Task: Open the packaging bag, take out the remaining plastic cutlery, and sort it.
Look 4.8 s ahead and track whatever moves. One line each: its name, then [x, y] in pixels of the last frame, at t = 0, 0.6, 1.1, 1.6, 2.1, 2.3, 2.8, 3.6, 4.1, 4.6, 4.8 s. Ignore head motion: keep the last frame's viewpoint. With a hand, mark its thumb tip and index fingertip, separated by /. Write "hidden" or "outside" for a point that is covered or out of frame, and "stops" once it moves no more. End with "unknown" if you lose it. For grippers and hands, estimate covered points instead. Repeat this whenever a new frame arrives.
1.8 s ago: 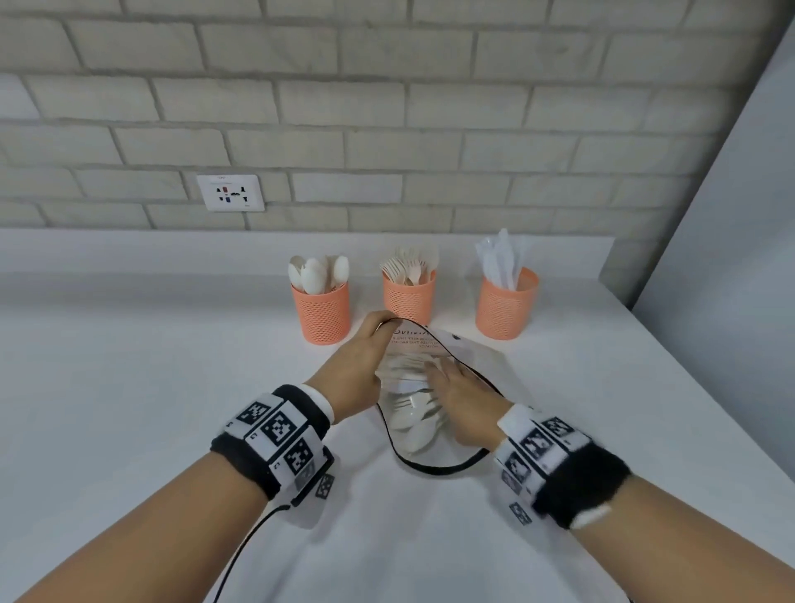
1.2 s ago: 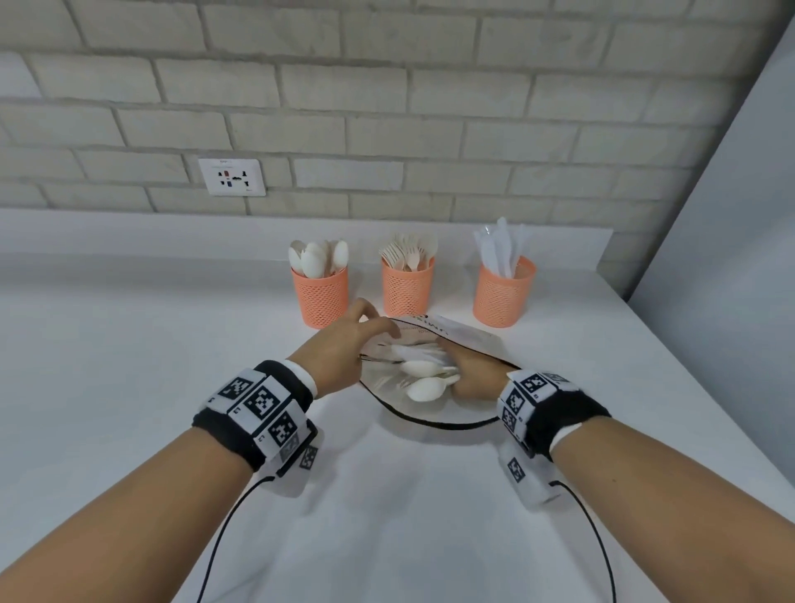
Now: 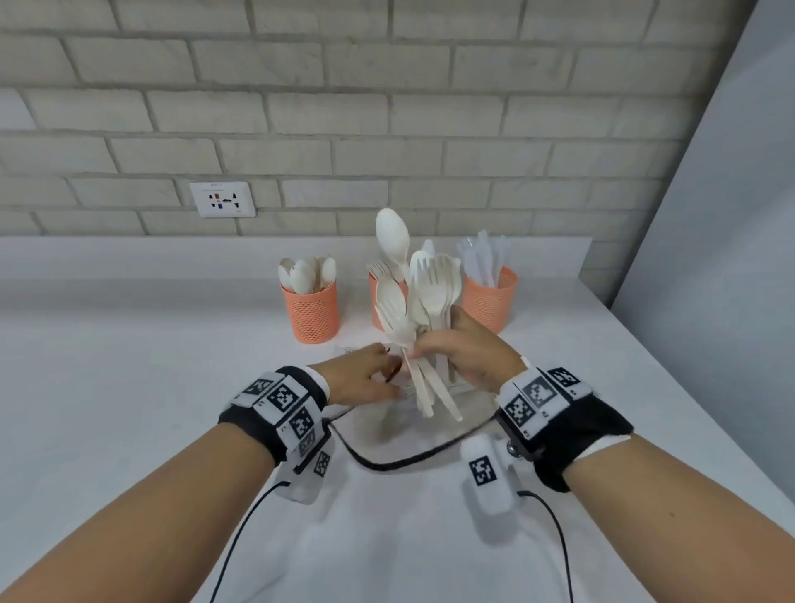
translucent zip packaging bag: [404, 423] [424, 424] [417, 429] stops
bunch of white plastic cutlery: [420, 317] [466, 300] [427, 289] [375, 283] [350, 274] [345, 272] [353, 280] [370, 267] [373, 275] [385, 282] [392, 291]
white plastic spoon: hidden hidden hidden hidden [336, 232] [335, 229] [372, 236] hidden hidden hidden hidden
bunch of white plastic knives: hidden hidden hidden hidden hidden hidden hidden [373, 255] [415, 237] [388, 232] [422, 237]
left hand: [401, 391]/[405, 366] [406, 455]/[394, 444] [465, 301]/[432, 290] [394, 269]/[409, 269] [376, 265]/[377, 266] [370, 263]/[374, 264] [375, 274]/[374, 269] [394, 253]/[395, 259] [391, 257]/[395, 264] [406, 279]/[412, 267] [411, 268]/[425, 272]
right hand: [406, 352]/[396, 320] [443, 318]/[438, 295] [406, 293]/[410, 284] [389, 301]/[391, 260] [380, 283]/[375, 294] [363, 276]/[371, 293] [417, 250]/[414, 266] [408, 278]/[403, 284] [426, 260]/[424, 264] [389, 254]/[391, 257] [418, 245]/[416, 248]

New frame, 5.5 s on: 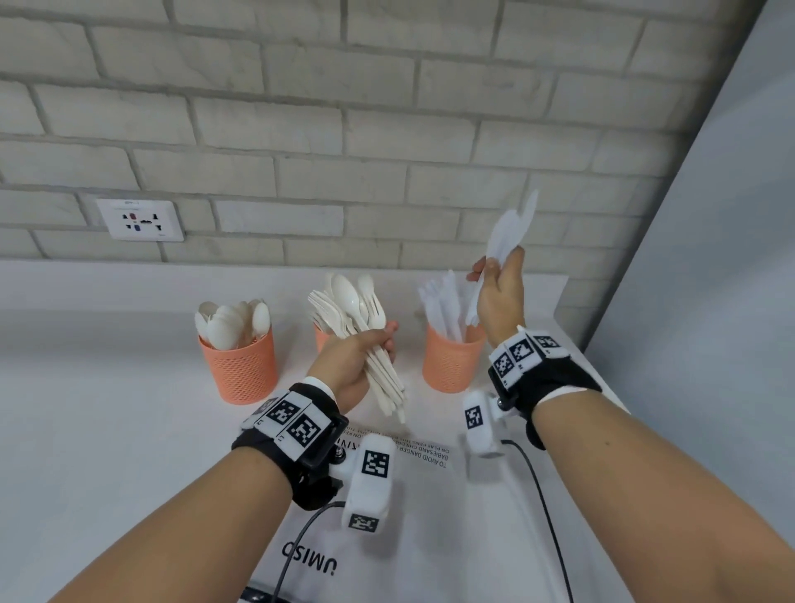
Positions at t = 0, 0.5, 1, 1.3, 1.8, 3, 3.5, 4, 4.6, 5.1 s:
bunch of white plastic cutlery: [363, 338] [362, 334] [336, 334] [322, 334] [314, 334] [317, 334] [295, 332] [292, 334] [283, 343] [257, 332]
bunch of white plastic knives: [501, 255] [453, 307] hidden hidden hidden hidden hidden hidden hidden hidden
bunch of white plastic forks: hidden hidden [366, 308] [351, 310] [349, 309] [338, 310] [324, 324] [324, 322] [322, 330] [366, 260]
left hand: [392, 333]/[388, 317] [390, 328]/[394, 323] [369, 344]/[377, 312] [360, 340]/[360, 310] [341, 320]/[352, 315] [345, 339]/[362, 330] [325, 330]/[329, 330] [326, 355]/[324, 317] [320, 348]/[327, 331] [286, 312]/[281, 320]
right hand: [494, 259]/[491, 253] [469, 290]/[463, 275] [368, 296]/[366, 306] [358, 287]/[352, 303] [365, 284]/[356, 298] [321, 310]/[326, 305] [305, 305]/[306, 300] [305, 314]/[302, 327] [291, 330]/[291, 335] [368, 240]/[359, 242]

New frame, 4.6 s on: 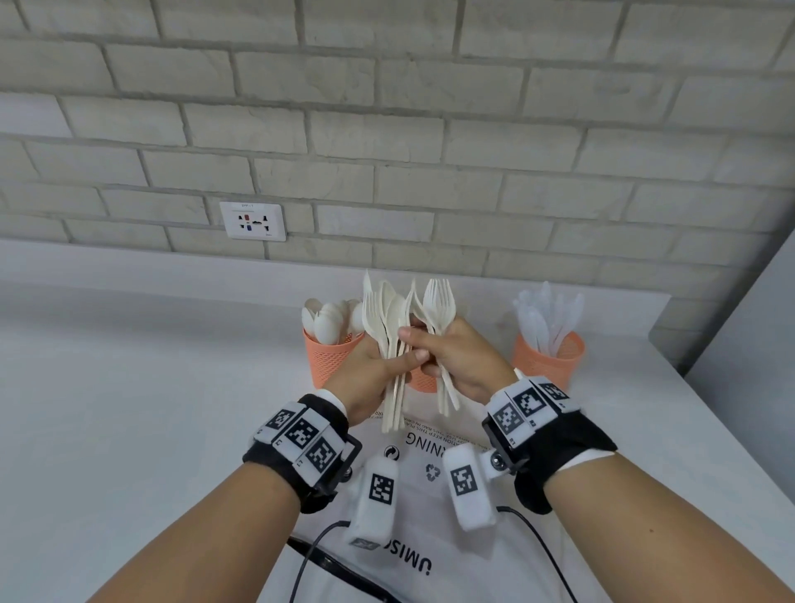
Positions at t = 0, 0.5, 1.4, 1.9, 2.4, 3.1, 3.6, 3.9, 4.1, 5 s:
translucent zip packaging bag: [429, 516] [429, 516] [429, 516] [429, 516] [429, 516] [429, 516] [429, 516] [429, 516] [429, 516] [457, 472]
bunch of white plastic cutlery: [391, 342] [366, 330] [377, 321] [384, 320] [384, 306] [403, 303] [365, 273] [349, 291] [344, 301] hidden
bunch of white plastic forks: [440, 333] [481, 268] [425, 315] hidden hidden hidden hidden hidden hidden hidden
few white plastic forks: hidden hidden hidden [387, 296] [467, 277] hidden hidden hidden hidden hidden
left hand: [426, 350]/[433, 334] [392, 312]/[389, 320] [404, 315]/[400, 321] [409, 339]/[400, 313] [401, 323]/[405, 324] [419, 343]/[408, 325] [337, 332]/[329, 304] [339, 336]/[331, 308] [341, 339]/[316, 290] [368, 527]/[359, 524]
right hand: [399, 330]/[398, 335] [472, 247]/[464, 248] [425, 279]/[416, 273] [385, 296]/[389, 303] [479, 260]/[488, 229] [380, 293]/[398, 260] [355, 247]/[375, 231] [328, 286]/[349, 288] [328, 301]/[344, 287] outside/[420, 516]

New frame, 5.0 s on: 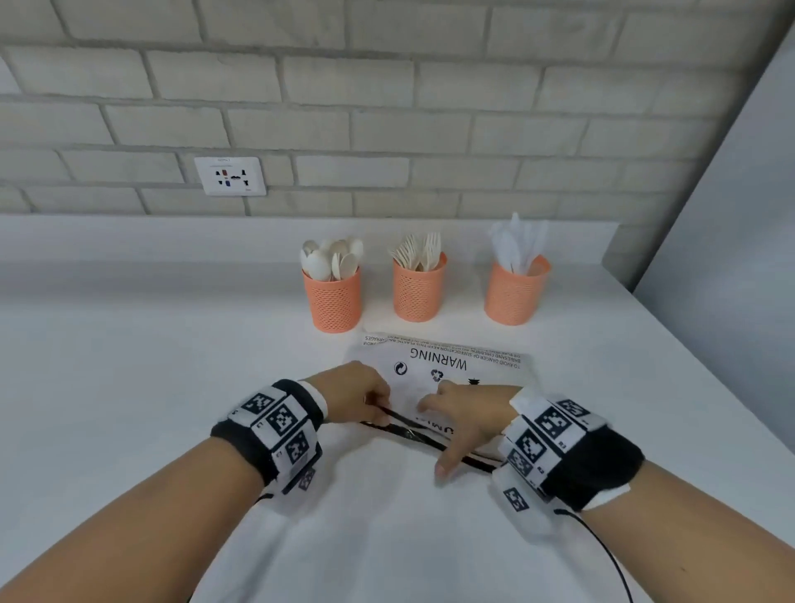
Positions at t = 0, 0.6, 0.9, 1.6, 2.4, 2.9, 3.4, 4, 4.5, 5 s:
translucent zip packaging bag: [445, 395] [468, 360] [456, 372] [458, 362] [444, 370] [444, 355] [419, 383] [468, 378] stops
bunch of white plastic cutlery: hidden [426, 382] [426, 382] [411, 372] [416, 357] [427, 327] [469, 288] [439, 262] [378, 250] [390, 237]
left hand: [382, 420]/[375, 419] [398, 351]/[429, 308] [384, 356]/[415, 308] [383, 356]/[423, 312] [356, 347]/[408, 324] [384, 286]/[405, 288] [403, 380]/[421, 355] [452, 256]/[456, 267] [404, 240]/[410, 241] [410, 206]/[407, 204]
right hand: [434, 470]/[424, 411] [459, 387]/[429, 358] [399, 389]/[389, 375] [436, 395]/[413, 344] [428, 371]/[417, 360] [435, 363]/[427, 324] [433, 301]/[427, 293] [408, 280]/[399, 268] [366, 297]/[360, 282] [421, 230]/[400, 243]

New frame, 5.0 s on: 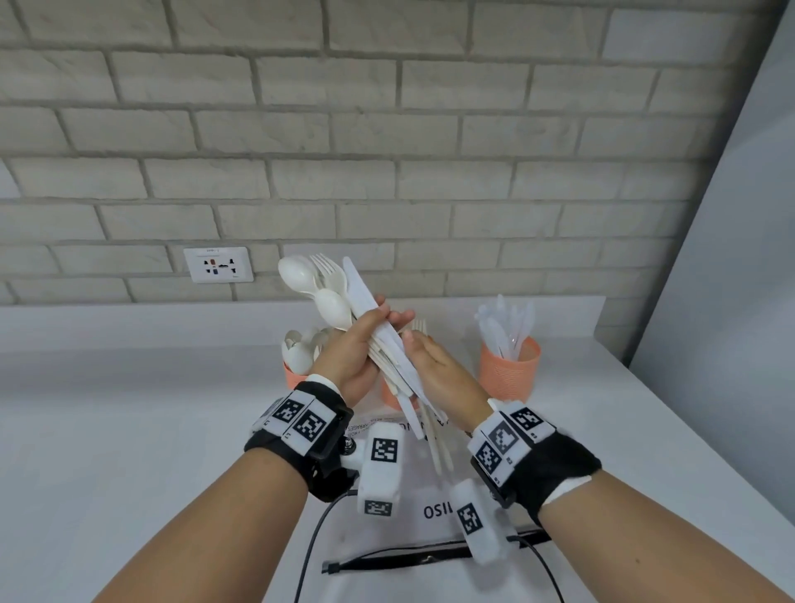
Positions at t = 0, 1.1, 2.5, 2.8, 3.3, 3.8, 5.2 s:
bunch of white plastic cutlery: [370, 338] [411, 350] [424, 348] [420, 349] [430, 336] [423, 335] [384, 314]
few white plastic knives: [379, 323] [427, 352] [455, 318] [486, 325] [545, 274] [502, 330] hidden
left hand: [391, 304]/[388, 302] [438, 334]/[454, 343] [442, 325]/[467, 331] [444, 333]/[451, 339] [456, 318]/[459, 322] [453, 333]/[447, 321] [409, 335]/[391, 320]
right hand: [402, 330]/[382, 341] [428, 358]/[435, 347] [439, 332]/[432, 340] [484, 309]/[469, 312] [539, 269]/[530, 267] [493, 307]/[511, 293] [408, 347]/[417, 321]

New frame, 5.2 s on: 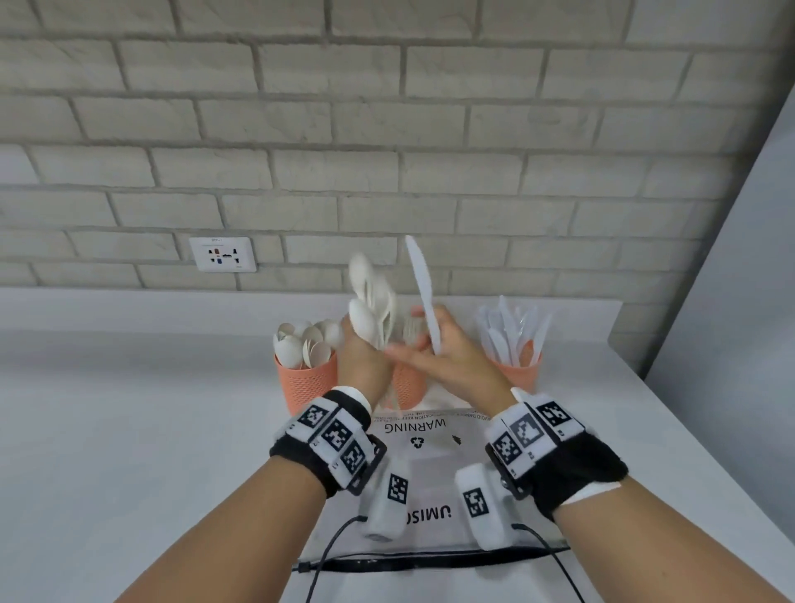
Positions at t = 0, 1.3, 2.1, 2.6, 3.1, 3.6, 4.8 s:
bunch of white plastic cutlery: [373, 311] [392, 334] [415, 355] [419, 349] [415, 347] [415, 347] [377, 343]
pair of white plastic knives: [425, 296] [422, 290] [434, 276] [565, 249] [512, 329] hidden hidden
left hand: [397, 334]/[380, 318] [391, 365]/[379, 323] [417, 384]/[396, 338] [420, 387]/[403, 347] [417, 384]/[403, 349] [414, 384]/[402, 345] [404, 342]/[413, 339]
right hand: [388, 347]/[403, 320] [402, 316]/[394, 307] [432, 275]/[432, 282] [545, 251]/[541, 237] [510, 305]/[503, 305] [475, 278]/[481, 266] [419, 344]/[417, 346]

